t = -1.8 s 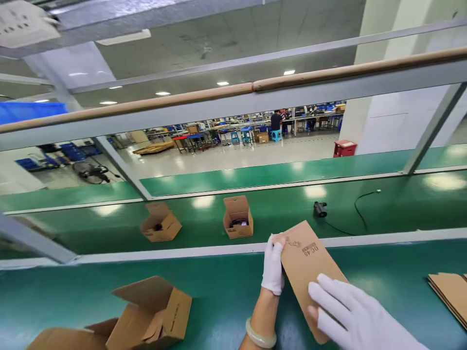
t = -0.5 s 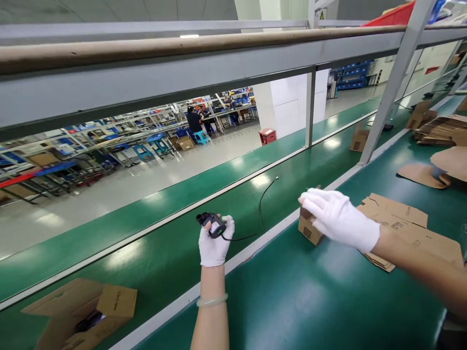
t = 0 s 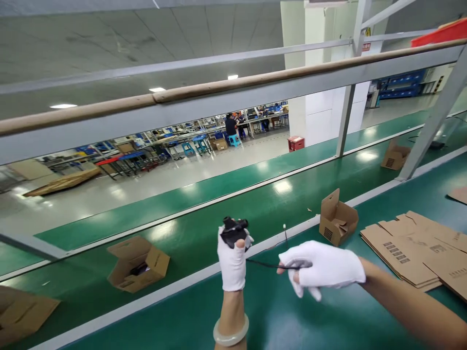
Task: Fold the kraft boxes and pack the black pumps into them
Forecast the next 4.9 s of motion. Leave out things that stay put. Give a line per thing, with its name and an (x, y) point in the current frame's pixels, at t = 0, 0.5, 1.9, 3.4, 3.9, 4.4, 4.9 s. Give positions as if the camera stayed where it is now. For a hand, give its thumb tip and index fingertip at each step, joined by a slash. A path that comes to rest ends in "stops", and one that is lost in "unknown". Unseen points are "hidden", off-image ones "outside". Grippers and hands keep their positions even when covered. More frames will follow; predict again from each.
kraft box: (338, 220) (338, 220) (338, 220) (289, 217) (100, 282) stops
black pump with cable: (235, 232) (236, 254) (269, 276) (286, 225) (245, 227) stops
kraft box: hidden hidden hidden hidden (418, 243) (317, 266) (281, 292)
left hand: (243, 239)/(237, 224) (241, 256)/(244, 238) (262, 311)/(269, 247) (271, 222)/(271, 221) (240, 224)/(231, 219) (286, 229)/(284, 229) (263, 240)/(274, 246)
right hand: (292, 278)/(276, 277) (276, 245)/(271, 253) (268, 244)/(264, 249) (390, 207)/(399, 211) (386, 210)/(393, 212) (326, 237)/(328, 240) (291, 250)/(291, 242)

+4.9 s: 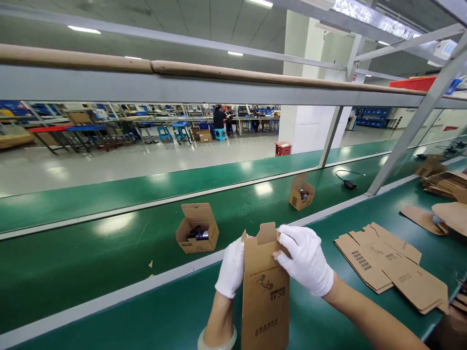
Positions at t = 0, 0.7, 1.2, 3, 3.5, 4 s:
kraft box: (265, 292) (282, 292) (285, 287) (261, 254) (263, 261) (218, 272)
black pump with cable: (350, 185) (350, 185) (350, 185) (350, 185) (350, 185) (289, 199)
left hand: (250, 239)/(260, 245) (283, 287)/(277, 242) (286, 294)/(277, 262) unknown
right hand: (279, 250)/(279, 242) (290, 274)/(292, 271) (300, 252)/(286, 235) (279, 298)/(269, 289) (277, 240)/(268, 241) (287, 203)/(295, 197)

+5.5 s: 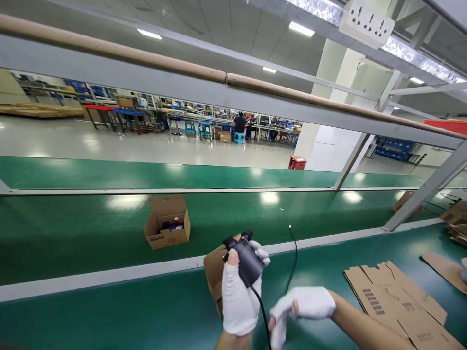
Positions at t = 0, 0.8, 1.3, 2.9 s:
black pump with cable: (246, 260) outside (283, 297) (313, 332)
left hand: (235, 250)/(243, 241) (297, 323)/(305, 286) (260, 253)/(268, 248) (279, 303)/(287, 258)
right hand: (298, 301)/(277, 322) (294, 255)/(291, 258) (286, 272)/(279, 280) (295, 264)/(283, 264)

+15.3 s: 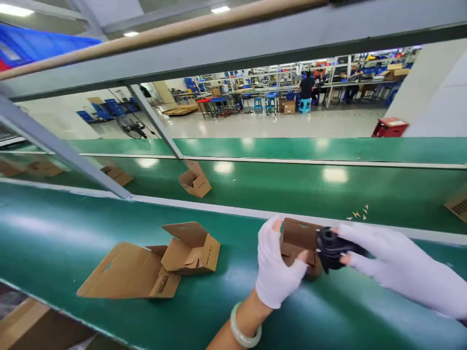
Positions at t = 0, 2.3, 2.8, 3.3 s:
kraft box: (301, 247) (227, 189) stops
black pump with cable: (333, 249) (225, 193) stops

